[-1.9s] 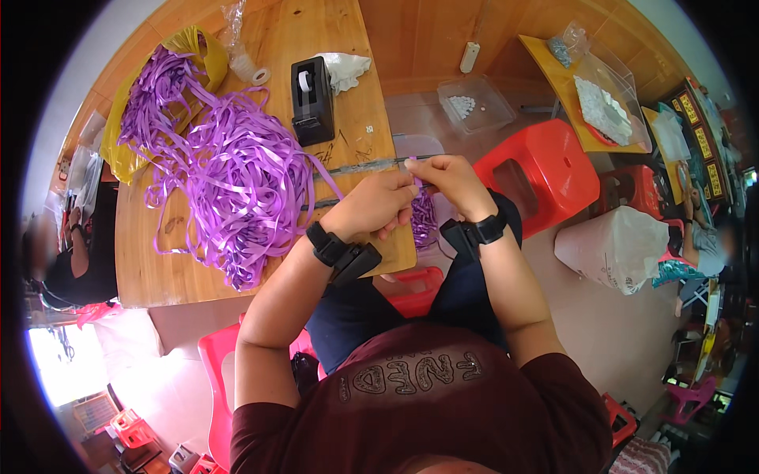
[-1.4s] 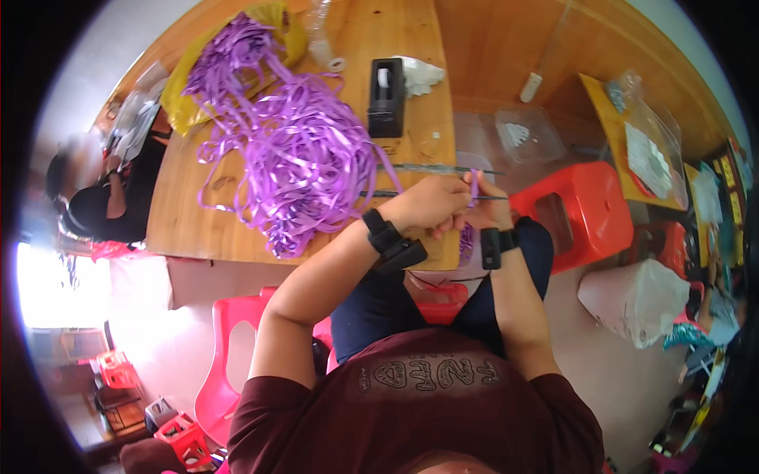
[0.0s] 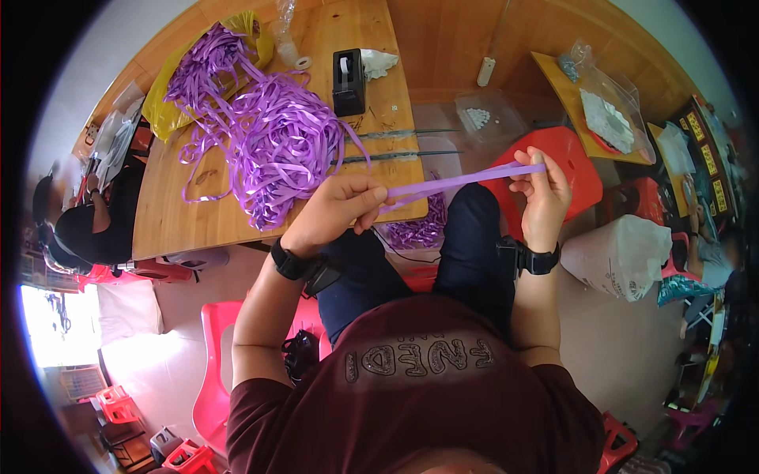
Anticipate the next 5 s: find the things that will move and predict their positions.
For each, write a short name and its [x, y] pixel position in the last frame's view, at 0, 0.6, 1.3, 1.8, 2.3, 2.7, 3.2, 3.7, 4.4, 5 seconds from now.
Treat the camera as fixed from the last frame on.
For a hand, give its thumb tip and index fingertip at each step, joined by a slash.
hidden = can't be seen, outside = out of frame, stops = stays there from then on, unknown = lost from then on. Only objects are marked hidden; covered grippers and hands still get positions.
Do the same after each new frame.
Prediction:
purple ribbon strip: [463, 180] [440, 197] [463, 197] [455, 134] [429, 145] [425, 174] [425, 190] [428, 193] [443, 209] [432, 99]
left hand: [386, 194]/[391, 207] [431, 194]/[437, 207] [461, 194]/[457, 188] [472, 203]/[472, 195] [425, 145]/[435, 129] [420, 145]/[426, 131] [430, 256]/[432, 248] [436, 243]/[427, 243] [455, 295]/[448, 291] [432, 110]/[428, 86]
right hand: [538, 159]/[528, 149] [440, 205]/[431, 194] [470, 192]/[464, 188] [464, 133]/[457, 128] [432, 153]/[426, 145] [417, 213]/[416, 222] [426, 253]/[423, 257] [437, 248]/[430, 249] [435, 172]/[431, 180] [431, 101]/[432, 96]

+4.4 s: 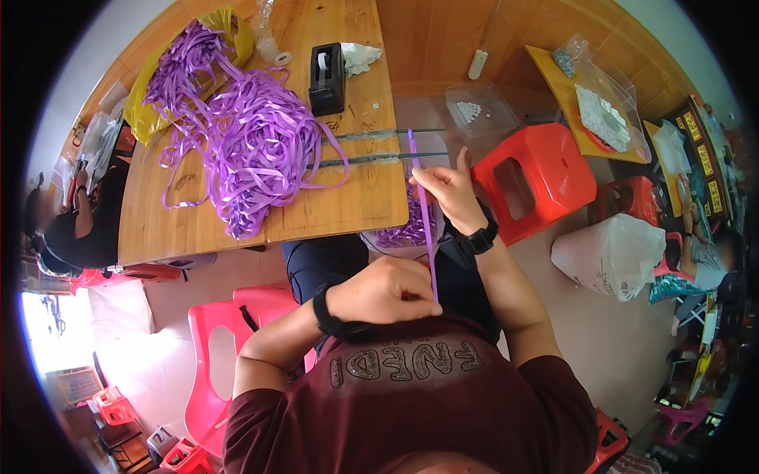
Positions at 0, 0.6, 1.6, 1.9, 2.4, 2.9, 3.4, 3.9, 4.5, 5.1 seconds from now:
purple ribbon strip: [425, 216] [414, 96] [418, 150] [414, 151] [414, 169] [413, 152] [409, 137] [412, 140] [414, 148] [410, 151]
left hand: [435, 309]/[428, 304] [408, 113]/[405, 85] [411, 133]/[409, 131] [408, 133]/[405, 132] [410, 133]/[406, 134] [411, 137]/[408, 133] [414, 121]/[404, 120] [413, 124]/[400, 121] [404, 135]/[397, 138] [412, 152]/[411, 167]
right hand: [418, 174]/[414, 182] [413, 99]/[414, 93] [420, 136]/[421, 142] [409, 166]/[405, 168] [413, 212]/[421, 229] [417, 172]/[418, 189] [466, 122]/[449, 134] [430, 143]/[421, 131] [412, 160]/[407, 169] [417, 166]/[416, 180]

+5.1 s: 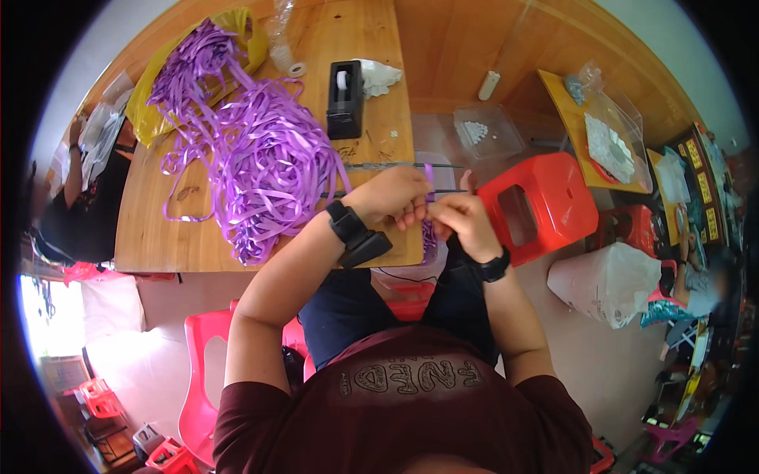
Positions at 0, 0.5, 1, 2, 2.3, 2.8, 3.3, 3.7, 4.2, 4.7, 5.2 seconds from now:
piece of clear tape: hidden [353, 92] [348, 93] [435, 169] [432, 175] hidden hidden hidden hidden hidden hidden
left hand: [431, 186]/[428, 201] [433, 195]/[435, 208] [440, 191]/[437, 210] [432, 200]/[431, 207] stops
right hand: [437, 202]/[433, 215] [353, 93]/[359, 101] [353, 92]/[356, 101] [438, 168]/[447, 173] [434, 178]/[445, 175] [452, 180]/[436, 178] [468, 170]/[442, 156] [440, 179]/[424, 178] [428, 183]/[412, 183] [456, 156]/[425, 175] [439, 172]/[438, 182]

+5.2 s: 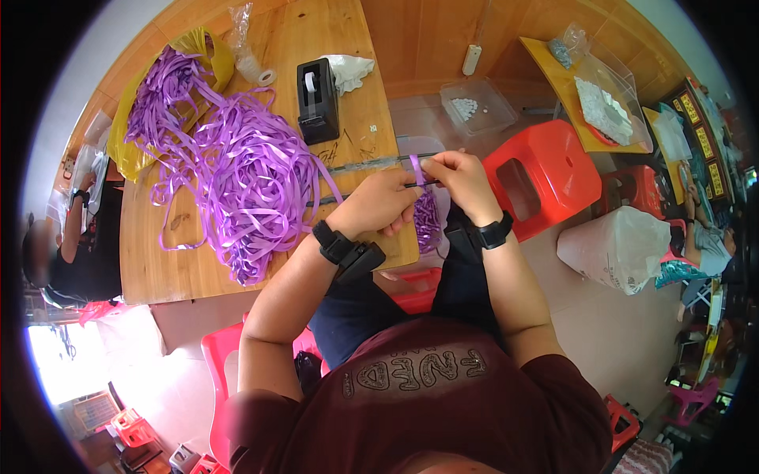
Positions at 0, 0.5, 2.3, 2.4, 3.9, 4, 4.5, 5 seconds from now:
purple ribbon strip: [417, 171] [418, 171] [440, 190] [448, 191] [441, 164] [437, 155] [417, 169] [418, 221]
left hand: [421, 193]/[421, 193] [421, 193]/[422, 195] [400, 209]/[391, 197] [405, 204]/[398, 198] [420, 160]/[419, 158] [417, 158]/[416, 157] [407, 169]/[416, 153] [409, 174]/[414, 157]
right hand: [423, 162]/[425, 172] [431, 159]/[421, 167] [492, 173]/[495, 144] [485, 181]/[496, 141] [453, 151]/[444, 140] [446, 142]/[437, 134] [409, 183]/[403, 183] [416, 273]/[417, 277]

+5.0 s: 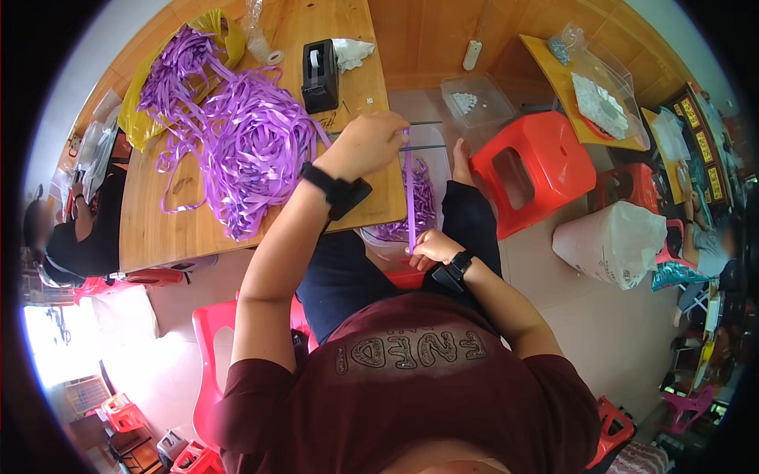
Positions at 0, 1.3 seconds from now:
left hand: [400, 141]/[407, 128] [429, 250]/[420, 255]
right hand: [408, 249]/[409, 254] [414, 181]/[409, 178]

